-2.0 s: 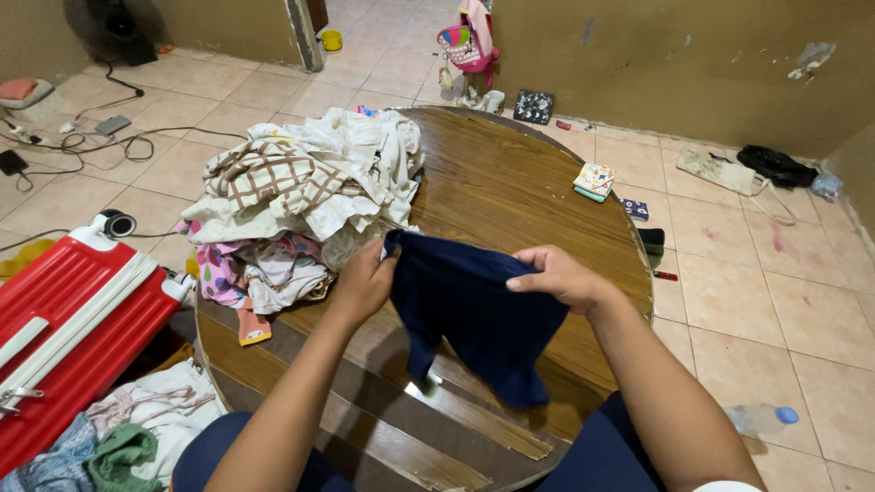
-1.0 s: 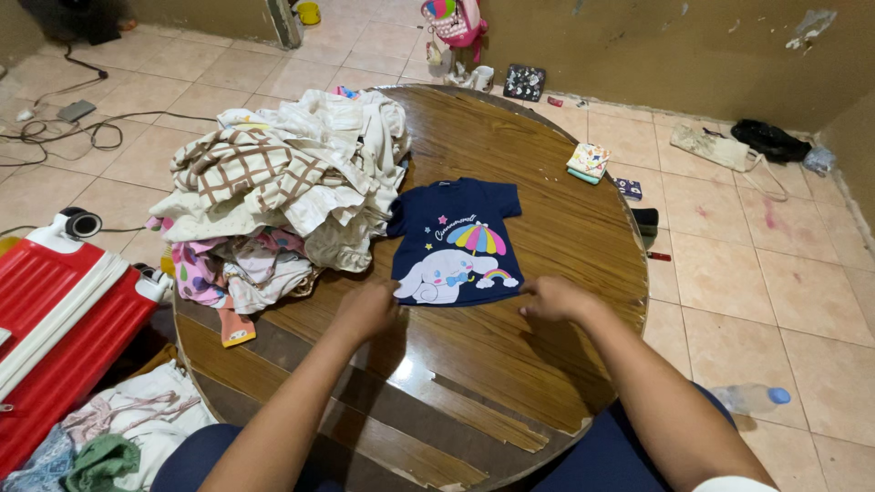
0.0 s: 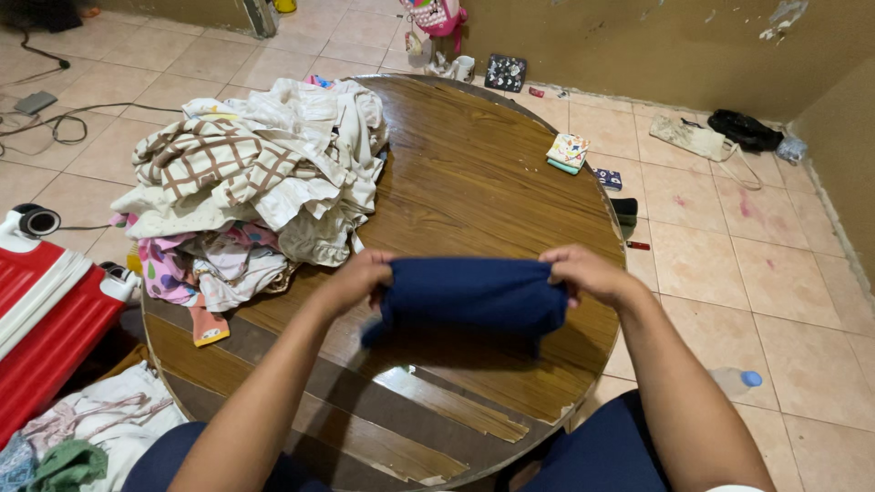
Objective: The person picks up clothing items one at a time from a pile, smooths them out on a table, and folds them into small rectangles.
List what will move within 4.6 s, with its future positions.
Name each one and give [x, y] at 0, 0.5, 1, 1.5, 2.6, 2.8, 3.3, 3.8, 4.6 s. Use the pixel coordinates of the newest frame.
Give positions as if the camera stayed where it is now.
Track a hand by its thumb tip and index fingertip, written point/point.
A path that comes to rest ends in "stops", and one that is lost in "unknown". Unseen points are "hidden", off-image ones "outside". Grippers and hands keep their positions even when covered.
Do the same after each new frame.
navy cartoon-print child's T-shirt: [469, 297] [460, 278] [460, 286] [480, 287] [500, 351] [488, 299] [488, 200] [481, 234] [460, 278]
left hand: [389, 280]/[409, 275] [408, 257]/[399, 236] [412, 334]/[420, 317] [402, 278]/[405, 277] [413, 269]/[415, 281] [406, 248]/[419, 247] [389, 237]/[398, 221] [424, 287]/[430, 268] [404, 271]/[392, 267]
right hand: [552, 277]/[536, 279] [548, 239]/[554, 223] [493, 343]/[476, 314] [564, 275]/[581, 261] [575, 275]/[566, 287] [573, 252]/[549, 243] [550, 265]/[535, 259] [531, 291]/[514, 274] [476, 328]/[467, 315]

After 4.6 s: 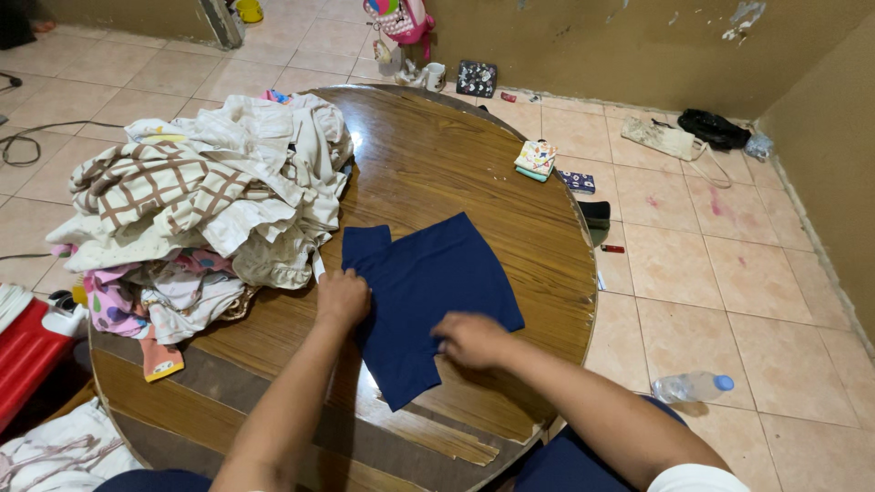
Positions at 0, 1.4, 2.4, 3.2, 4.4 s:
navy cartoon-print child's T-shirt: [427, 297] [429, 274] [429, 274] [429, 274] [425, 298]
left hand: [370, 291]/[358, 287] [409, 233]/[383, 205] [417, 255]/[407, 228] [399, 302]/[380, 272] [370, 379]/[366, 371]
right hand: [444, 349]/[435, 335] [449, 253]/[475, 215] [426, 256]/[438, 226] [436, 298]/[448, 265] [500, 348]/[497, 346]

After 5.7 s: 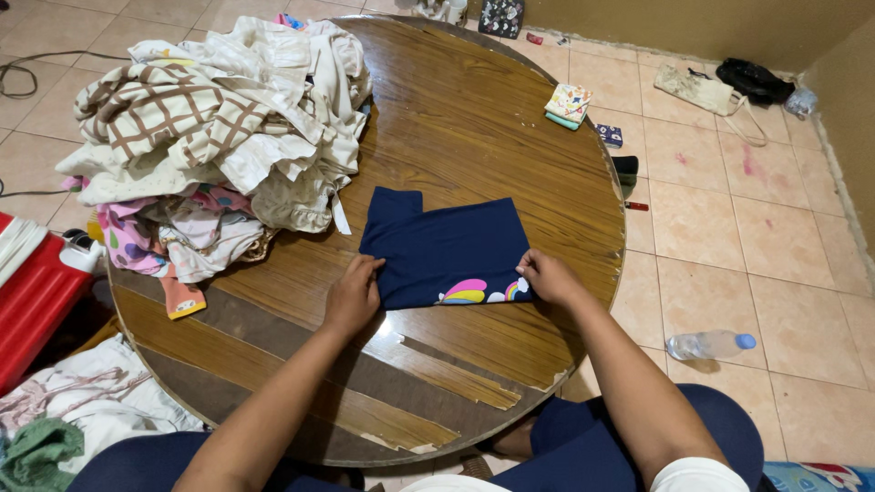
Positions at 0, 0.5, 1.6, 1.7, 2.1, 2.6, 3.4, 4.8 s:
left hand: [370, 279]/[381, 263] [370, 267]/[361, 263] [389, 294]/[392, 266] [391, 298]/[392, 266] [407, 300]/[409, 263] [418, 328]/[429, 292] [430, 332]/[433, 291] [431, 284]/[414, 245]
right hand: [517, 271]/[523, 268] [521, 280]/[526, 276] [510, 271]/[503, 266] [511, 271]/[504, 265] [464, 294]/[459, 267] [430, 317]/[446, 274] [431, 308]/[435, 274] [445, 283]/[470, 244]

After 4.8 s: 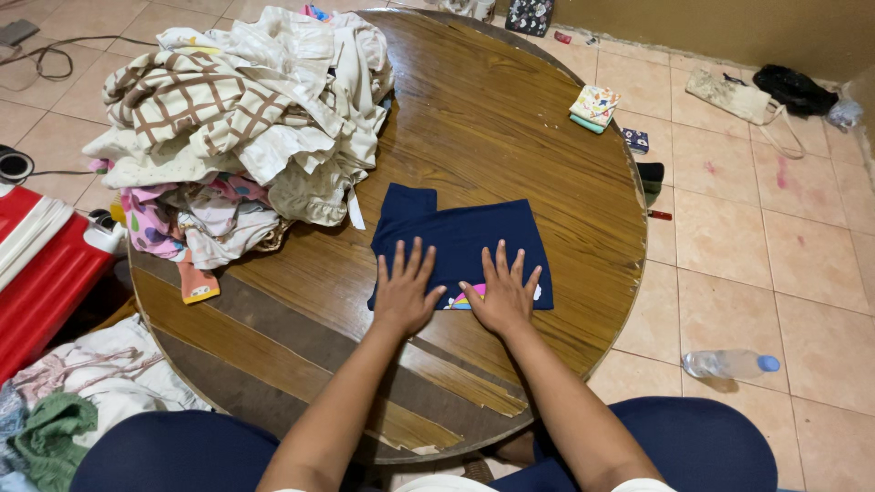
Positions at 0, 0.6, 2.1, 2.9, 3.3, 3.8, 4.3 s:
navy cartoon-print child's T-shirt: [459, 254] [459, 254] [459, 254] [460, 256] [458, 289] stops
left hand: [445, 286]/[431, 245] [397, 285]/[397, 256] [405, 283]/[400, 254] [388, 304]/[395, 296] [381, 351]/[389, 330] [382, 241]/[387, 225] [407, 221]/[405, 208]
right hand: [460, 285]/[487, 247] [451, 288]/[457, 253] [487, 277]/[502, 242] [522, 310]/[517, 301] [525, 351]/[518, 341] [528, 250]/[526, 233] [526, 244]/[524, 237]

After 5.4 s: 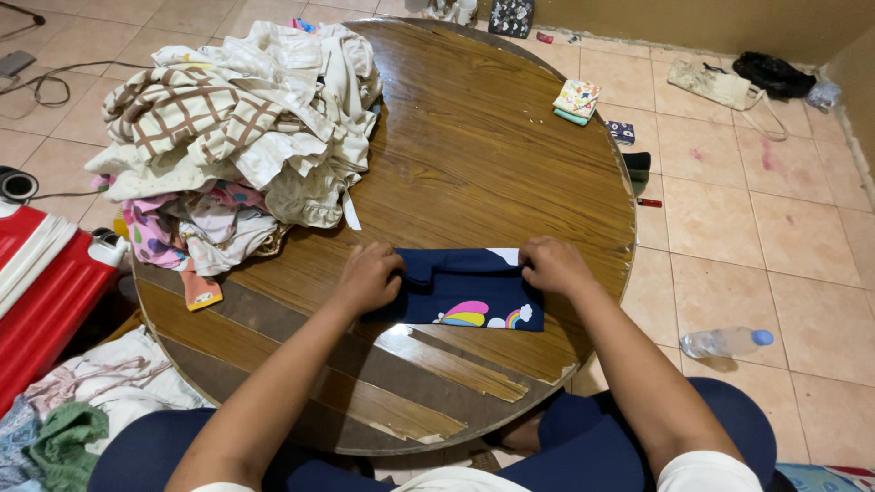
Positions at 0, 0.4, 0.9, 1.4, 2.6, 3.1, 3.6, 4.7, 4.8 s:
navy cartoon-print child's T-shirt: [457, 287] [458, 289] [457, 288] [452, 288] [452, 288] [452, 288] [454, 285] [459, 269] [456, 268]
left hand: [397, 279]/[399, 271] [397, 284]/[397, 280] [397, 284]/[398, 279] [432, 291]/[431, 256] [369, 249]/[354, 220] [441, 314]/[436, 278] [430, 320]/[432, 280] [427, 256]/[426, 246] [445, 294]/[436, 278]
right hand: [528, 271]/[527, 264] [524, 279]/[523, 273] [509, 279]/[525, 277] [438, 286]/[441, 247] [508, 246]/[528, 217] [451, 302]/[452, 262] [503, 261]/[501, 247] [518, 299]/[522, 292] [511, 306]/[515, 294]

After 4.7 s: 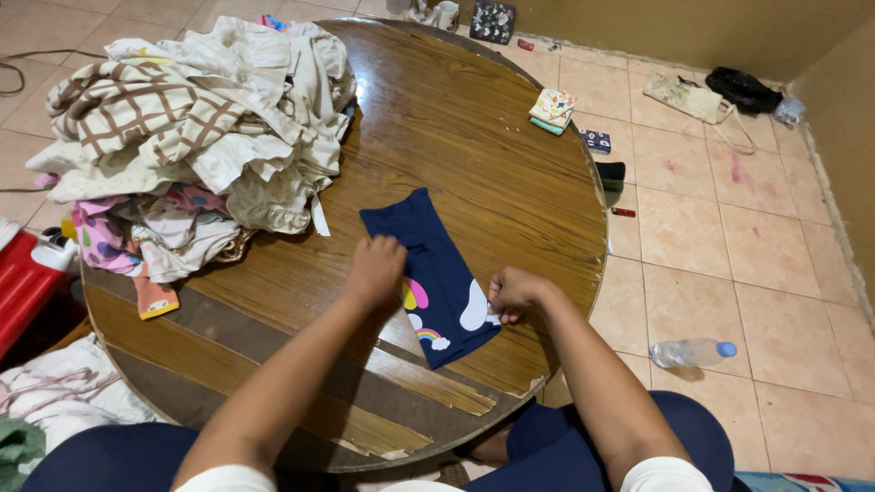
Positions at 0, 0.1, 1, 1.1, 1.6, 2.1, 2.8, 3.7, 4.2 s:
navy cartoon-print child's T-shirt: [432, 279] [428, 279] [414, 272] [414, 269] [428, 323] [428, 305] [426, 308] [422, 302] [422, 302]
left hand: [399, 266]/[398, 255] [416, 305]/[407, 289] [408, 348]/[406, 316] [402, 344]/[402, 323] [412, 344]/[412, 340] [390, 280]/[387, 257] [390, 284]/[385, 263] [407, 318]/[393, 271] [407, 361]/[401, 330]
right hand: [491, 311]/[494, 303] [483, 317]/[488, 306] [449, 323]/[445, 313] [450, 318]/[446, 308] [460, 317]/[456, 323] [452, 272]/[451, 264] [449, 270]/[452, 253] [422, 304]/[431, 263] [427, 326]/[428, 274]

